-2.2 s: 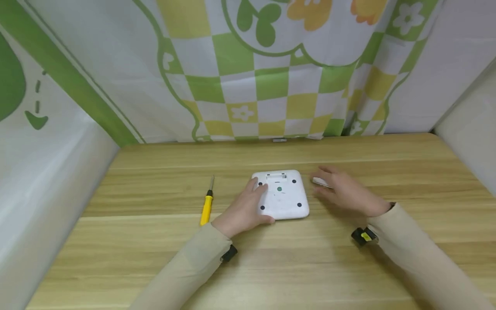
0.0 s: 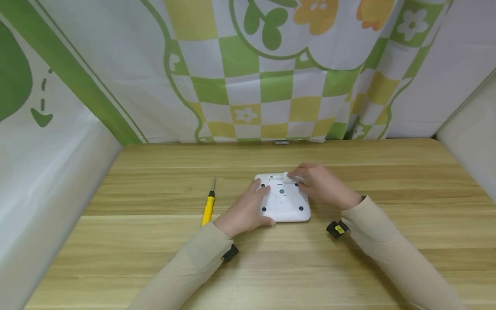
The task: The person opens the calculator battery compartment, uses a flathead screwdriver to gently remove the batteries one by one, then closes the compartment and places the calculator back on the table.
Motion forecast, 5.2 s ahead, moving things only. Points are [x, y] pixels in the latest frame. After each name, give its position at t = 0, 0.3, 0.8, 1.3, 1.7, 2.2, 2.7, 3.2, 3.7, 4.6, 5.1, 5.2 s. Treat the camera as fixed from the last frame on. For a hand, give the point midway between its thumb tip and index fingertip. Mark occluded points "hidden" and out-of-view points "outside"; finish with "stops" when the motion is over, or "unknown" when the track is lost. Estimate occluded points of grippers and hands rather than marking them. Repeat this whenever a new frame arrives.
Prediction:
white battery cover: [290, 178] [281, 179] [275, 180] [275, 180] [276, 179] [276, 180] [277, 179] [279, 179] [279, 179] [279, 177] stops
right hand: [285, 180] [277, 181] [271, 183] [273, 183] [272, 182] [272, 185] [271, 188] [277, 188] [282, 191] [280, 187] [278, 178] [279, 178]

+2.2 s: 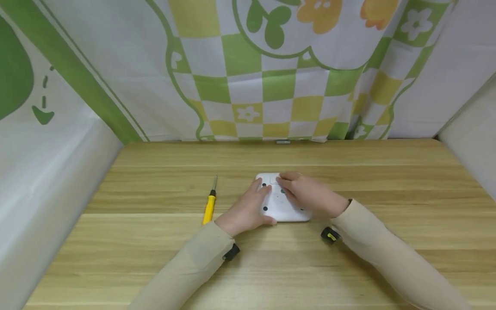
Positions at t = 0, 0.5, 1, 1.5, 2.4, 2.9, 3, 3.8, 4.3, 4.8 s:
white calculator: [283, 197] [283, 197] [283, 197] [283, 197] [282, 194] [281, 190] [282, 190] [282, 186] stops
right hand: [273, 185] [273, 188] [278, 188] [284, 191] [281, 187] [280, 178] [280, 178] [273, 177] stops

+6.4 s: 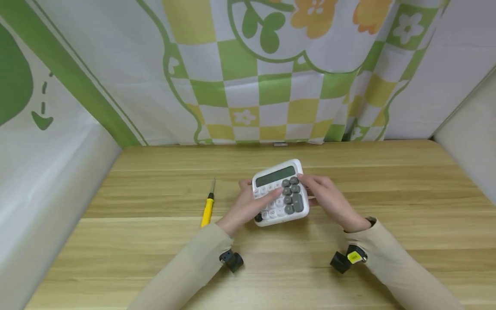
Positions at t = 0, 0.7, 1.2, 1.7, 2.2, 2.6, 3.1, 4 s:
left hand: [262, 184] [255, 184] [252, 183] [251, 184] [251, 187] [251, 189] [253, 191] [255, 197]
right hand: [289, 178] [291, 180] [293, 182] [288, 185] [288, 188] [289, 191] stops

